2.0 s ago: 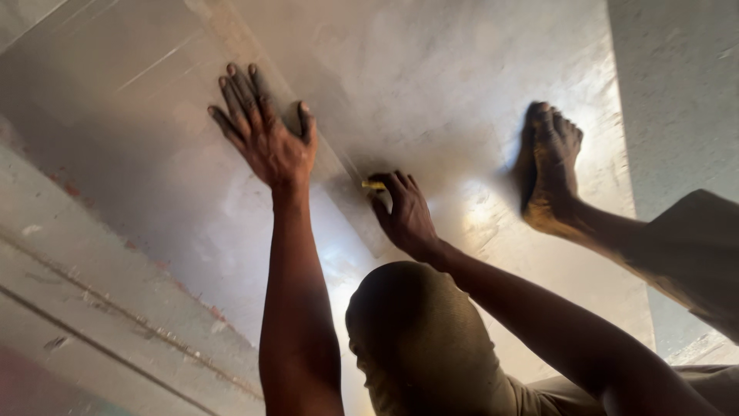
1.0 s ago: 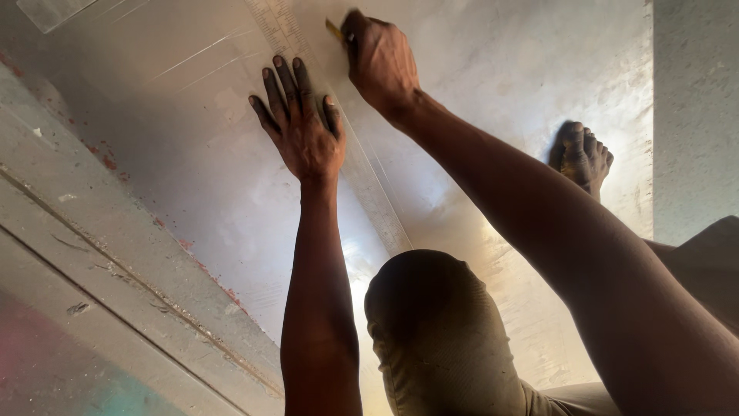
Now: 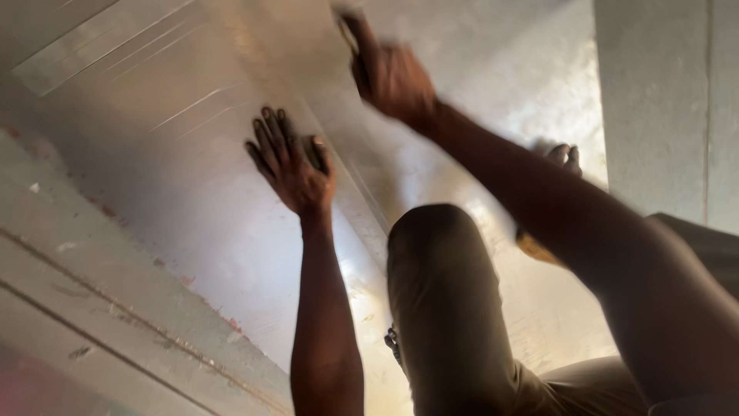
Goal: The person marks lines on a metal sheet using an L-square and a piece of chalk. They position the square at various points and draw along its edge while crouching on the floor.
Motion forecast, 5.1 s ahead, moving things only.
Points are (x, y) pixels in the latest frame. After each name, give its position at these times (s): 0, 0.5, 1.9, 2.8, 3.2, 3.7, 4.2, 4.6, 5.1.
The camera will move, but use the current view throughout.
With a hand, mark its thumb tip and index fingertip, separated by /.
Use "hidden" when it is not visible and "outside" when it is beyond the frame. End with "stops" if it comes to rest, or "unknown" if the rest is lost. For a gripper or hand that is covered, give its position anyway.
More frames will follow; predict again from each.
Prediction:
steel L-square: (294, 121) (299, 93) (312, 105) (400, 114) outside outside (361, 2) (366, 13) (370, 26)
left hand: (313, 136)/(279, 108) (327, 121)/(293, 99) (362, 170)/(350, 214) (412, 137)/(395, 170) (461, 211)/(438, 181) (646, 104)/(575, 112) (582, 68)/(540, 82) (572, 83)/(551, 89) (578, 80)/(563, 81)
right hand: (355, 57)/(353, 23) (197, 4)/outside unknown

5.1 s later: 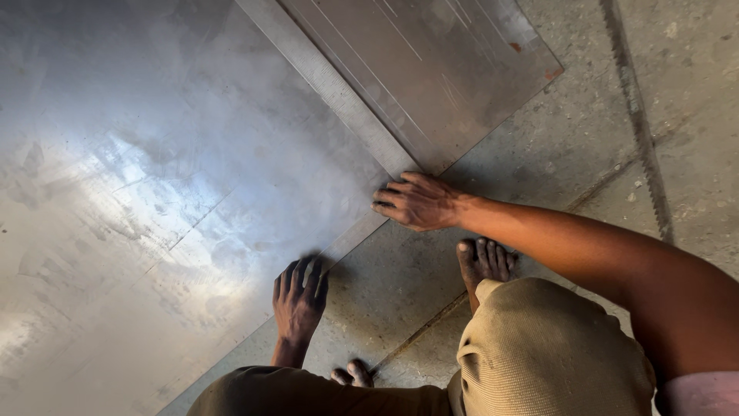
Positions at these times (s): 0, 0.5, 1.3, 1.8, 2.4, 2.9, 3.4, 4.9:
steel L-square: (309, 64) (313, 67) (318, 71) (313, 67) (317, 74) (318, 74) (328, 83) (309, 73)
left hand: (324, 275)/(317, 260) (325, 274)/(317, 260) (327, 276)/(318, 260) (327, 276)/(317, 258) (327, 277)/(316, 258) (328, 276)/(316, 255) (325, 274)/(317, 261) (345, 109)/(282, 35)
right hand: (396, 212)/(377, 204) (410, 202)/(387, 192) (392, 218)/(374, 208) stops

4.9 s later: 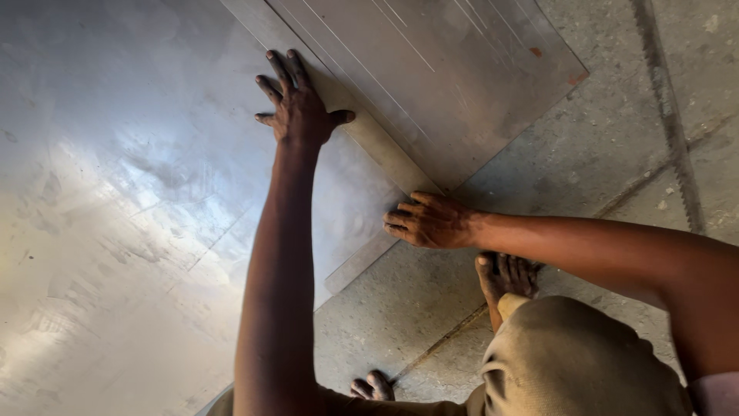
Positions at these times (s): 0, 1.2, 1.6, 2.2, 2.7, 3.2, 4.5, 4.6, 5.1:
steel L-square: (318, 87) (317, 88) (326, 96) (326, 95) (324, 102) (328, 95) (64, 76) (114, 120) (178, 92)
flat yellow chalk piece: hidden hidden (323, 12) (335, 22) (348, 32) hidden hidden hidden hidden
left hand: (356, 121)/(288, 49) (365, 122)/(294, 53) (364, 121)/(293, 53) (365, 122)/(295, 54) (360, 123)/(289, 54) (363, 123)/(295, 54) (162, 205)/(200, 196) (7, 178)/(43, 164) (166, 188)/(147, 188)
right hand: (405, 233)/(387, 223) (414, 149)/(386, 123) (355, 42)/outside (351, 83)/(325, 60) (363, 41)/(358, 10) (292, 46)/(270, 2) (239, 140)/(211, 133) (209, 108)/(179, 89) outside

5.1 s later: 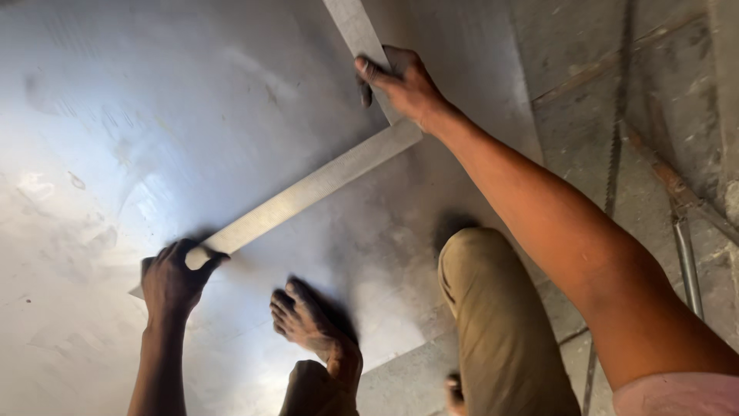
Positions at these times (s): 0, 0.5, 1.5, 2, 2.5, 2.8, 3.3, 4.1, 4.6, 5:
steel L-square: (294, 200) (250, 206) (250, 204) stops
flat yellow chalk piece: hidden hidden (322, 201) (306, 200) (300, 198) (302, 198) (307, 199) (326, 233) (324, 218) (299, 204)
left hand: (229, 258)/(204, 250) (192, 255)/(173, 231) (202, 249)/(187, 228) (204, 247)/(188, 225) stops
right hand: (355, 69)/(361, 80) (367, 182)/(374, 143) (326, 202)/(324, 197) (306, 206)/(306, 193) (311, 197)/(308, 199) (310, 203)/(313, 196) (307, 203)/(309, 195) (326, 240)/(325, 233) (325, 222)/(326, 214) (301, 210)/(300, 196)

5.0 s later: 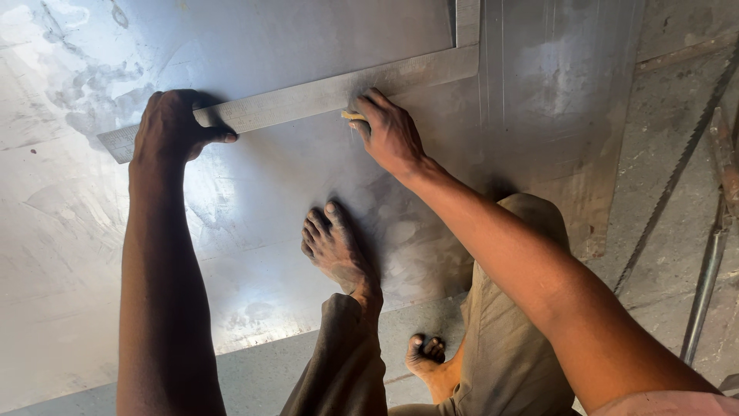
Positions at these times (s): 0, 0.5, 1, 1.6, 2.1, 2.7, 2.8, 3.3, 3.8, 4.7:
steel L-square: (296, 103) (298, 100) (293, 104) (301, 109) (310, 120) (299, 108) (300, 136) (331, 251) (335, 236) (339, 240)
flat yellow chalk piece: (352, 116) (348, 113) hidden hidden hidden hidden hidden (414, 256) (421, 241) (380, 248)
left hand: (231, 139)/(223, 109) (232, 138)/(224, 108) (236, 132)/(221, 98) (231, 144)/(217, 124) (230, 149)/(211, 127) (232, 154)/(206, 132) (235, 189)/(208, 171) (270, 278)/(257, 264) (275, 263)/(251, 231) (284, 269)/(273, 254)
right hand: (352, 123)/(356, 107) (350, 118)/(352, 108) (365, 163)/(368, 159) (409, 98)/(410, 89) (402, 107)/(407, 100) (405, 76)/(408, 75) (405, 88)/(407, 64) (417, 260)/(420, 255) (423, 243)/(430, 227) (380, 254)/(382, 245)

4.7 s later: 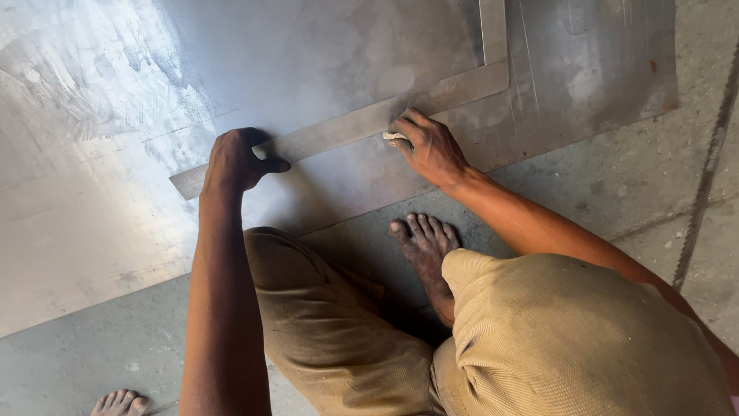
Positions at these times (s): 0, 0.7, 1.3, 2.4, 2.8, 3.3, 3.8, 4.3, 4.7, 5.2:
steel L-square: (344, 128) (348, 125) (348, 126) (314, 39) (334, 47) (327, 37) (332, 51) (334, 50) (339, 60) (342, 60)
flat yellow chalk piece: (394, 136) (388, 137) (382, 137) (428, 148) hidden hidden hidden hidden hidden hidden
left hand: (285, 169)/(272, 152) (286, 167)/(269, 142) (287, 167)/(273, 149) (358, 131)/(323, 136) (379, 146)/(339, 135) (345, 16)/outside (338, 20)/outside (341, 16)/outside stops
right hand: (395, 146)/(395, 131) (391, 151)/(399, 142) (382, 145)/(384, 129) (429, 154)/(433, 146) (390, 193)/(406, 163) (374, 210)/(395, 173) (374, 218)/(397, 182) (378, 218)/(400, 183) (412, 163)/(414, 149) unknown

